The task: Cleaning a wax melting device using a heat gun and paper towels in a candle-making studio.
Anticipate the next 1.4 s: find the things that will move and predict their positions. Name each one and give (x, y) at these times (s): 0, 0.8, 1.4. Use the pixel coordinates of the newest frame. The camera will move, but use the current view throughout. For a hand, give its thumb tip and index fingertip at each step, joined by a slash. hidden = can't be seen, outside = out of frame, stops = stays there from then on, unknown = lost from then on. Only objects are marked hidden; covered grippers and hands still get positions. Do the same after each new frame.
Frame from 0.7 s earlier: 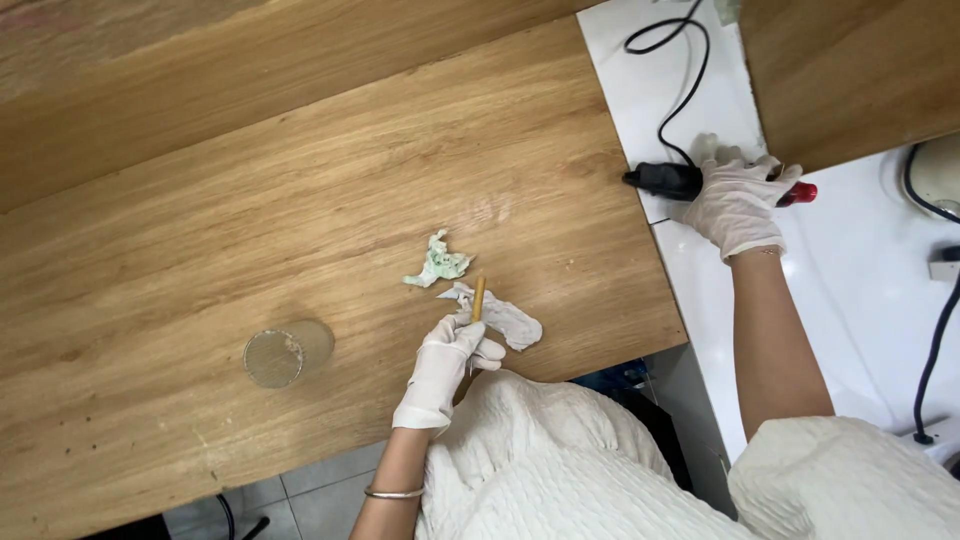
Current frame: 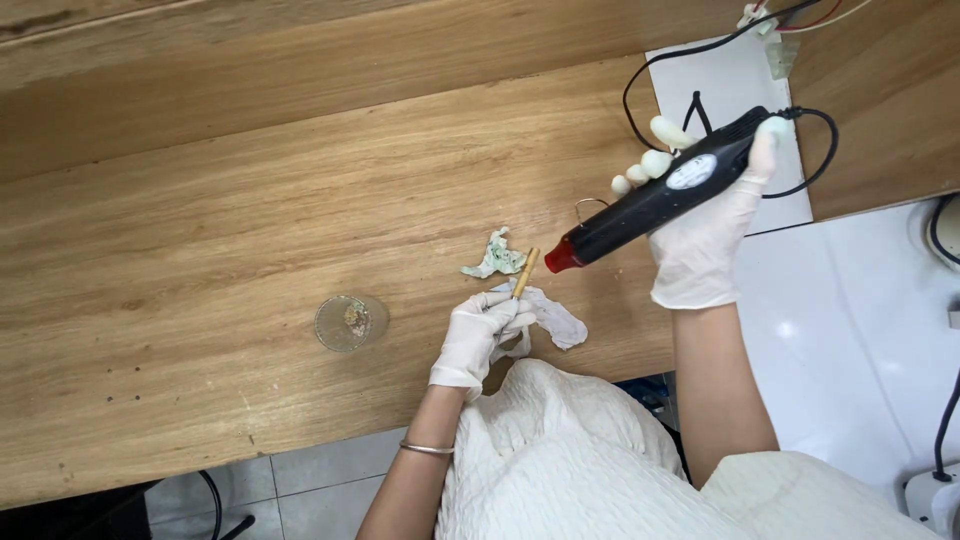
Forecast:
black heat gun with red nozzle: (663, 192) (564, 207) (557, 201)
wax melting tool with wooden handle: (523, 279) (487, 278) (481, 274)
left hand: (512, 303)/(514, 294) (486, 290)/(465, 285) (481, 285)/(460, 286)
right hand: (792, 136)/(665, 127) (627, 186)/(568, 133) (611, 179)/(558, 130)

